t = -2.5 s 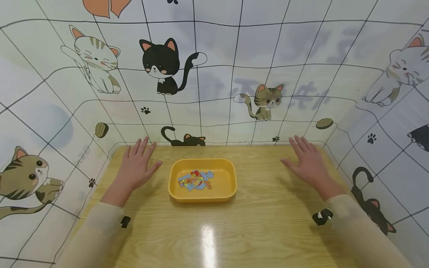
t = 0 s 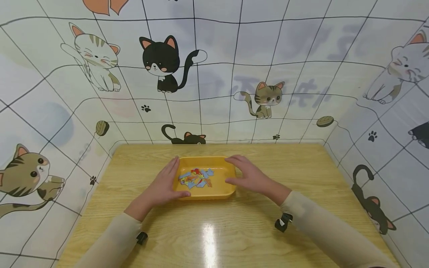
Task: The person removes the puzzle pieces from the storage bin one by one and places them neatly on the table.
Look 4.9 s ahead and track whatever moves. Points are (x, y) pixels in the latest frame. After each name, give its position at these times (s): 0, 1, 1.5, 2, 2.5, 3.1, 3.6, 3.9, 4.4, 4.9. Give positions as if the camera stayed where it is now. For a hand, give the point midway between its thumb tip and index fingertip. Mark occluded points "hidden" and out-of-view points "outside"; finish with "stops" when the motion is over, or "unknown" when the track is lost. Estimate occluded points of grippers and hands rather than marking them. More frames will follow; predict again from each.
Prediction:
orange puzzle piece: (209, 182) (209, 182) (209, 181) (209, 181) (209, 182) (208, 180) (215, 173) (221, 169) (235, 162) (245, 161)
right hand: (228, 170) (212, 180) (211, 185) (210, 185) (210, 185) (210, 183) (215, 175) (223, 170) (235, 163) (245, 160)

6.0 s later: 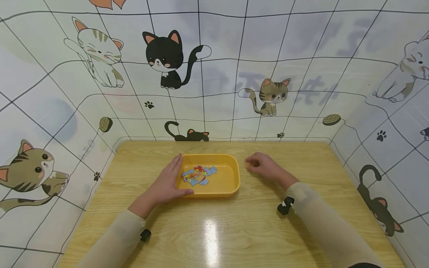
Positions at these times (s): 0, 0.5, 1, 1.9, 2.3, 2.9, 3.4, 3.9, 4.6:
right hand: (249, 165) (249, 166) (248, 158) (210, 178) (206, 181) stops

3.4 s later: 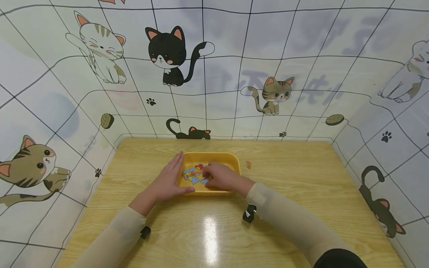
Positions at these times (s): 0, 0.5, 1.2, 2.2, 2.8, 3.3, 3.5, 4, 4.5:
blue puzzle piece with red patch: (204, 180) (204, 180) (206, 180) (213, 172) (227, 164) (241, 161) (247, 161) (256, 161) (258, 161)
right hand: (207, 183) (206, 183) (209, 181) (216, 172) (230, 166) (244, 163) (249, 162) (259, 162) (260, 162)

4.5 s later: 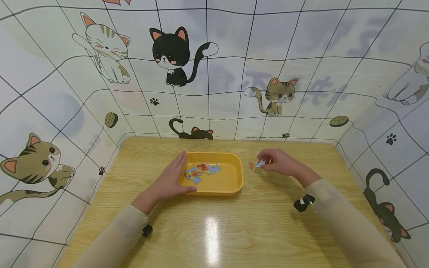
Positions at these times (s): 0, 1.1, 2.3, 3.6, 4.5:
right hand: (262, 163) (260, 167) (256, 159) (222, 168) (218, 169)

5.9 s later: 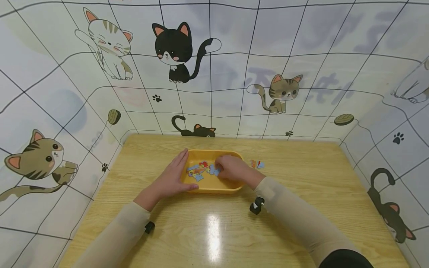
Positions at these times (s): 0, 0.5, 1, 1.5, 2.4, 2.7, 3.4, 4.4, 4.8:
light blue puzzle piece: (215, 171) (215, 171) (215, 170) (214, 168) (230, 162) (240, 162) (256, 160) (271, 161) (271, 164)
right hand: (220, 172) (219, 173) (217, 172) (216, 170) (231, 163) (240, 163) (256, 161) (273, 162) (273, 164)

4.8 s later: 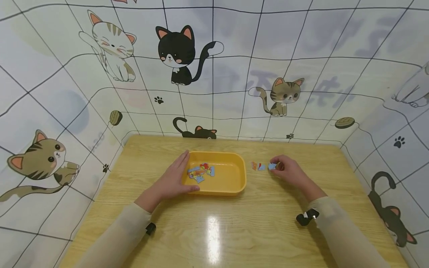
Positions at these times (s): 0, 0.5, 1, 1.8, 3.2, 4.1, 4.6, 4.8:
right hand: (273, 167) (271, 168) (271, 168) (272, 166) (235, 163) (216, 172) stops

